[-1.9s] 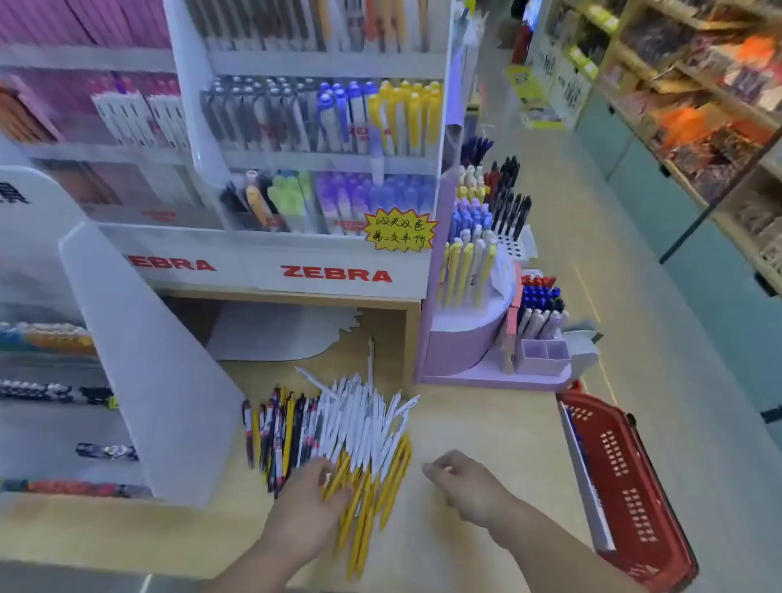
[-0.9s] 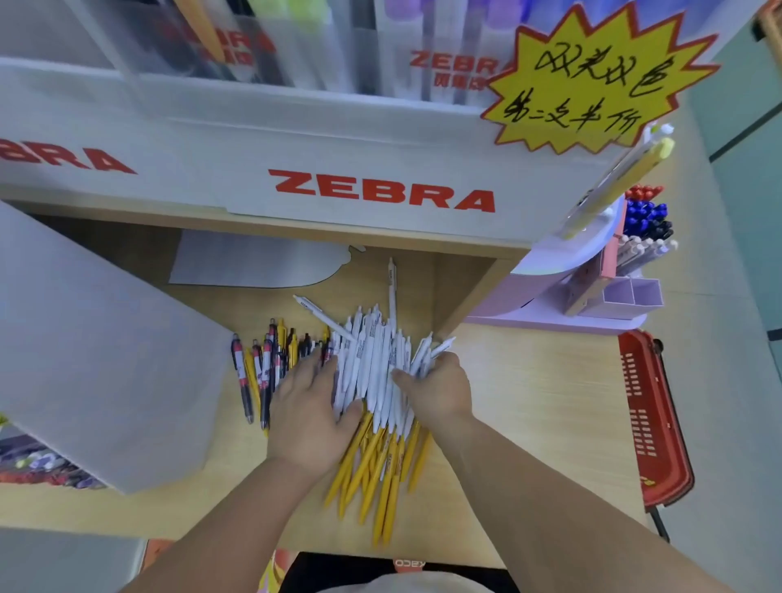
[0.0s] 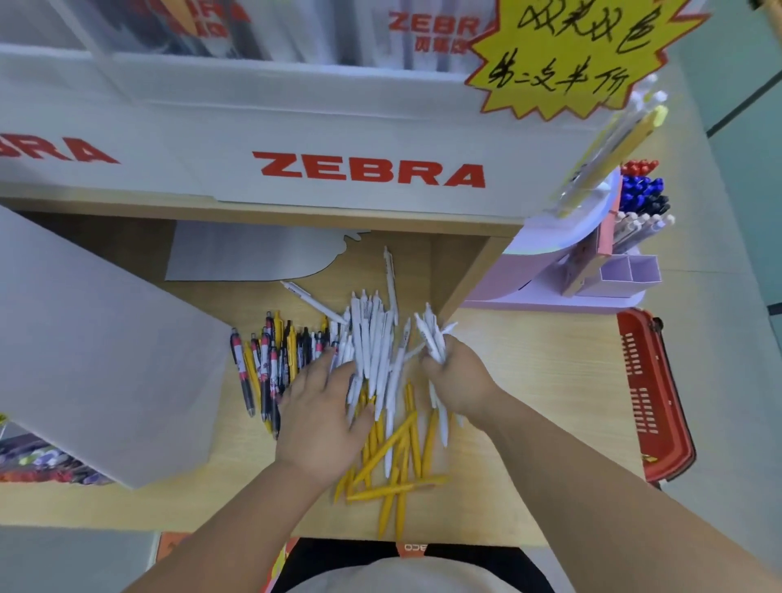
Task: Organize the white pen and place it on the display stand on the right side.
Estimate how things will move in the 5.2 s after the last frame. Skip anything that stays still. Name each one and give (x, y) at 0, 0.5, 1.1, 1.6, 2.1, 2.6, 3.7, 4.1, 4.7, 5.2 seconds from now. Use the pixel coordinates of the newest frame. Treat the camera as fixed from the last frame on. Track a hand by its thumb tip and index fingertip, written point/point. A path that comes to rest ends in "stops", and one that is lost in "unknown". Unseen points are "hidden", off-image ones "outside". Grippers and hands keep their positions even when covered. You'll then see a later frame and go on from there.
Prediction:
bunch of white pens: (434, 348) (493, 365) (519, 347) (546, 355) stops
yellow pen: (393, 489) (393, 489) (393, 489) hidden hidden hidden (503, 370) (488, 355) (511, 405) (433, 374)
left hand: (371, 401)/(353, 361) (441, 519)/(422, 435) (414, 470)/(392, 431) (359, 377)/(345, 354) (358, 530)/(348, 548) (371, 540)/(367, 561) (378, 396)/(351, 375) (361, 375)/(340, 350) (348, 382)/(329, 352) (352, 400)/(333, 370)
right hand: (427, 359)/(430, 364) (507, 383)/(509, 374) (525, 378)/(533, 344) (419, 370)/(427, 371) (417, 466)/(424, 470) (409, 508)/(407, 505) (508, 382)/(513, 386) (491, 359)/(501, 345) (439, 350)/(451, 341) (442, 376)/(446, 369)

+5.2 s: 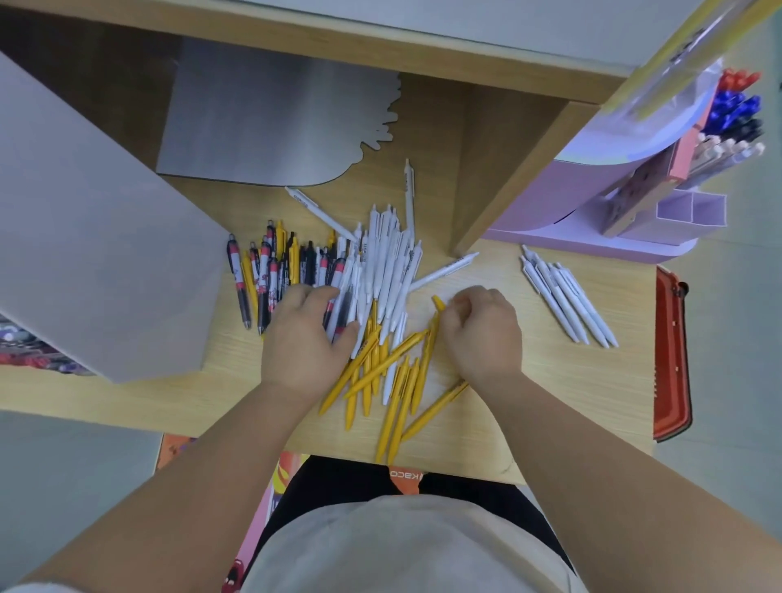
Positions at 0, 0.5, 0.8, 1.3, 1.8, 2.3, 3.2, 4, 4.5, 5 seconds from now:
large bunch of white pens: (391, 259) (372, 240) (382, 244) (487, 296) (537, 287) (537, 278) (555, 285) stops
small bunch of white pens: hidden hidden hidden (377, 241) (377, 241) (377, 241) (377, 241) (357, 243) (363, 242) (390, 210)
yellow pen: (441, 306) (462, 313) (475, 317) (498, 325) stops
left hand: (352, 322)/(333, 288) (344, 313)/(339, 284) (342, 312)/(338, 283) (379, 307)/(364, 280) (437, 311)/(420, 280) (419, 286)/(421, 286) (467, 309)/(454, 306) (336, 319)/(316, 295) (332, 304)/(321, 287) (345, 292)/(334, 286)
right hand: (451, 308)/(456, 301) (360, 264)/(401, 255) (392, 271)/(402, 261) (505, 331)/(490, 297) (550, 328)/(565, 291) (553, 305)/(567, 262) (544, 303)/(538, 293) (334, 262)/(360, 273) (355, 258)/(364, 271) (381, 219)/(381, 222)

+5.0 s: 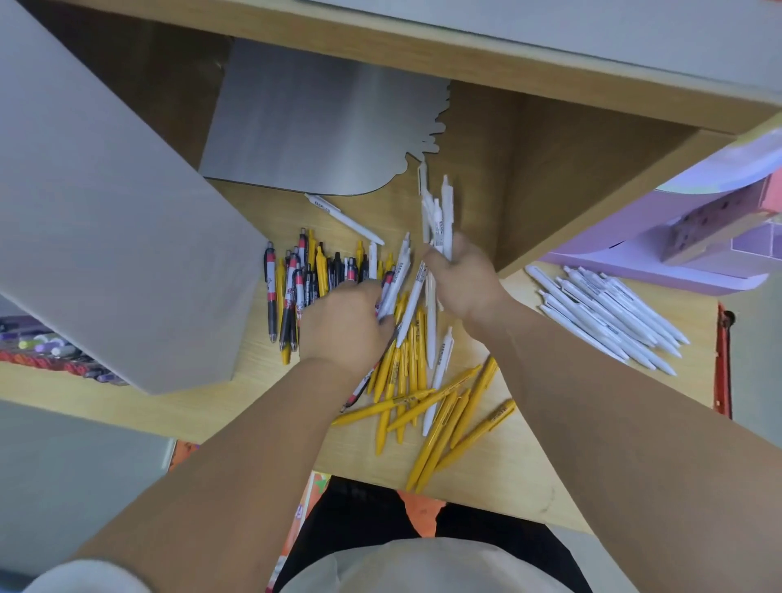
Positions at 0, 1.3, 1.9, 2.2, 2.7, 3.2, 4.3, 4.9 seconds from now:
small bunch of white pens: (437, 226) (594, 285) (614, 287) hidden hidden hidden hidden hidden
white pen: (411, 306) (561, 350) (591, 342) hidden hidden hidden hidden hidden
few white pens: hidden (445, 292) (445, 292) (445, 292) (451, 290) (484, 258) (474, 268) (441, 294)
few white pens: hidden (392, 279) (392, 279) (392, 279) (410, 265) (416, 261) (405, 261) (349, 245)
left hand: (385, 310)/(373, 302) (535, 367)/(533, 363) (588, 326)/(588, 335) (541, 334)/(550, 322) (405, 277)/(403, 282) (413, 279)/(405, 283) (394, 274)/(384, 280) (354, 243)/(361, 250)
right hand: (429, 236)/(427, 238) (612, 310)/(617, 290) (640, 324)/(653, 295) (622, 318)/(626, 298) (451, 296)/(466, 308) (476, 280)/(483, 294) (473, 284)/(489, 301) (436, 301)/(456, 314)

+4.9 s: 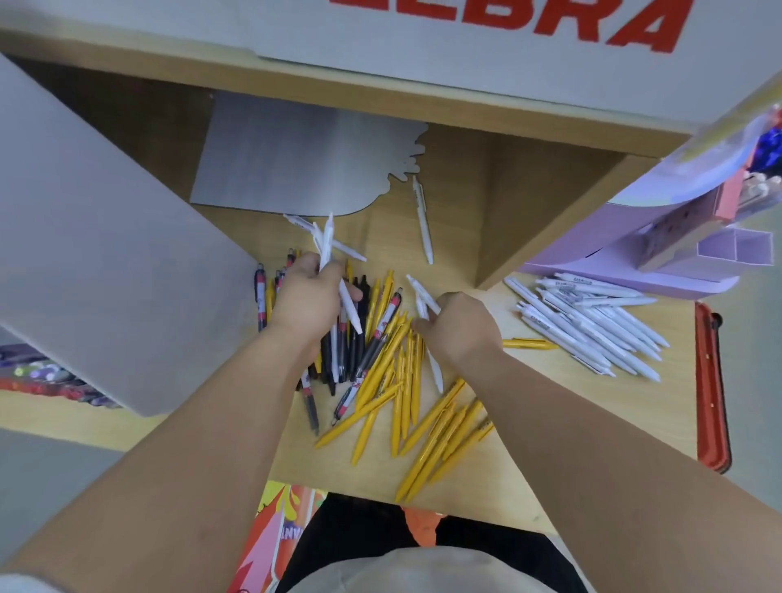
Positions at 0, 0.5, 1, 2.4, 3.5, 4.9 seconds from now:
few white pens: (425, 306) (423, 220) (424, 274) (577, 291) hidden hidden
few white pens: (332, 263) (304, 216) (318, 215) (537, 338) (548, 309) hidden
small bunch of yellow pens: (385, 389) (385, 389) (385, 389) (385, 389) (385, 389) (417, 375)
left hand: (336, 261)/(343, 267) (326, 228)/(320, 244) (335, 231)/(325, 238) (558, 338)/(567, 343) (571, 319)/(573, 337) (399, 402)/(392, 387)
right hand: (419, 313)/(439, 325) (409, 238)/(427, 251) (417, 291)/(436, 313) (601, 314)/(604, 290) (607, 332)/(616, 324) (444, 428)/(495, 456)

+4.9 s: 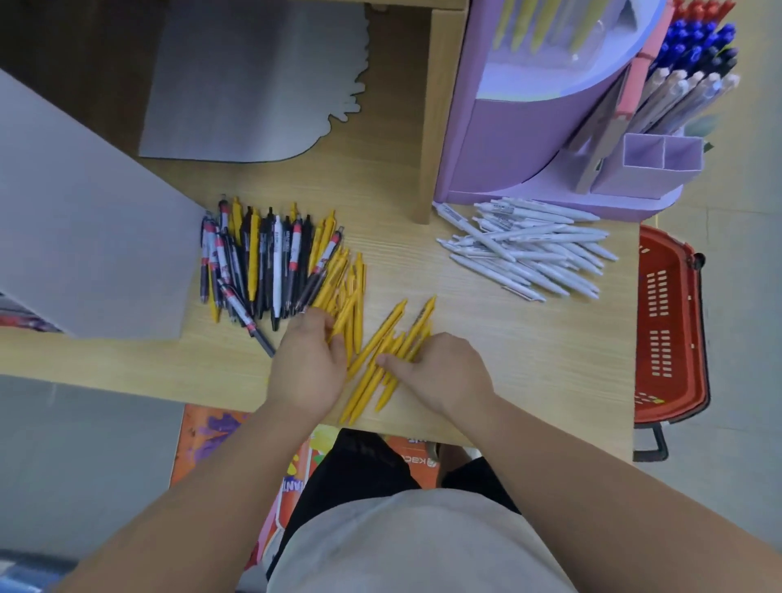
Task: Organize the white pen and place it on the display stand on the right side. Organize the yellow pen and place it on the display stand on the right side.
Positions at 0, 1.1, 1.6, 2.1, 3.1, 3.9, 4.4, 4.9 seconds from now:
bunch of yellow pens: (391, 357) (492, 352) (477, 337) (477, 350) (459, 338) (457, 359) (466, 338) (466, 323)
small bunch of yellow pens: (342, 300) (350, 317) (350, 317) (350, 317) (338, 305) (348, 319) (403, 354) (456, 363)
grey pen with red and white label: (294, 324) (294, 324) (294, 324) (294, 324) hidden (345, 304) (336, 328) (336, 328)
left hand: (336, 332)/(331, 319) (493, 374)/(481, 384) (462, 338)/(436, 256) (466, 362)/(450, 308) (338, 338)/(313, 302) (360, 339)/(333, 324) (420, 353)/(381, 336) (466, 356)/(456, 379)
right hand: (379, 354)/(428, 378) (502, 357)/(510, 336) (479, 390)/(495, 309) (489, 398)/(499, 325) (425, 372)/(427, 299) (386, 331)/(365, 285) (477, 375)/(480, 305) (479, 352)/(486, 302)

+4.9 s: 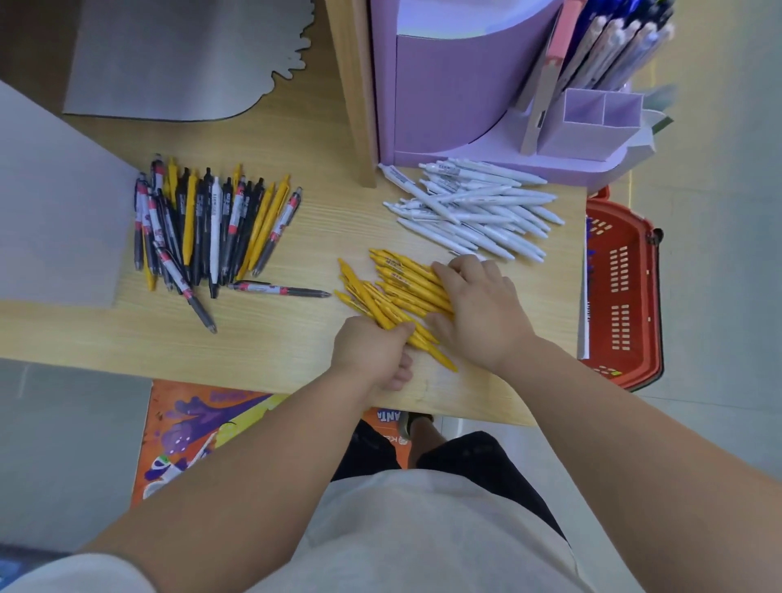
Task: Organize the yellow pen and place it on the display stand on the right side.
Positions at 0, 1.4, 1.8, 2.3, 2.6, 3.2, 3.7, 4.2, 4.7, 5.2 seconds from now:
bunch of yellow pens: (415, 287) (423, 327) (412, 324) (469, 291) stops
small bunch of yellow pens: (389, 318) (422, 345) hidden hidden hidden hidden hidden hidden hidden hidden
yellow pen: (189, 218) (189, 218) (189, 218) (189, 218) (188, 198) (185, 199) (161, 191) (191, 210) (156, 243) (136, 248)
pair of yellow pens: (265, 225) (265, 225) (265, 225) (265, 225) (257, 213) (256, 223) (267, 216) (241, 205) (169, 238) (148, 252)
left hand: (413, 319)/(405, 344) (414, 362)/(384, 350) (283, 299)/(256, 290) (185, 219)/(177, 212) (188, 222)/(182, 227) (176, 225)/(170, 232) (169, 220)/(163, 202) (190, 201)/(209, 214) (176, 245)/(189, 243) (159, 261)/(166, 246)
right hand: (427, 316)/(436, 266) (436, 370)/(423, 292) (385, 368)/(365, 270) (257, 200)/(277, 218) (257, 217)/(270, 226) (253, 222)/(271, 225) (266, 211)/(279, 221) (230, 180)/(251, 205) (156, 187)/(188, 223) (236, 168)/(246, 181)

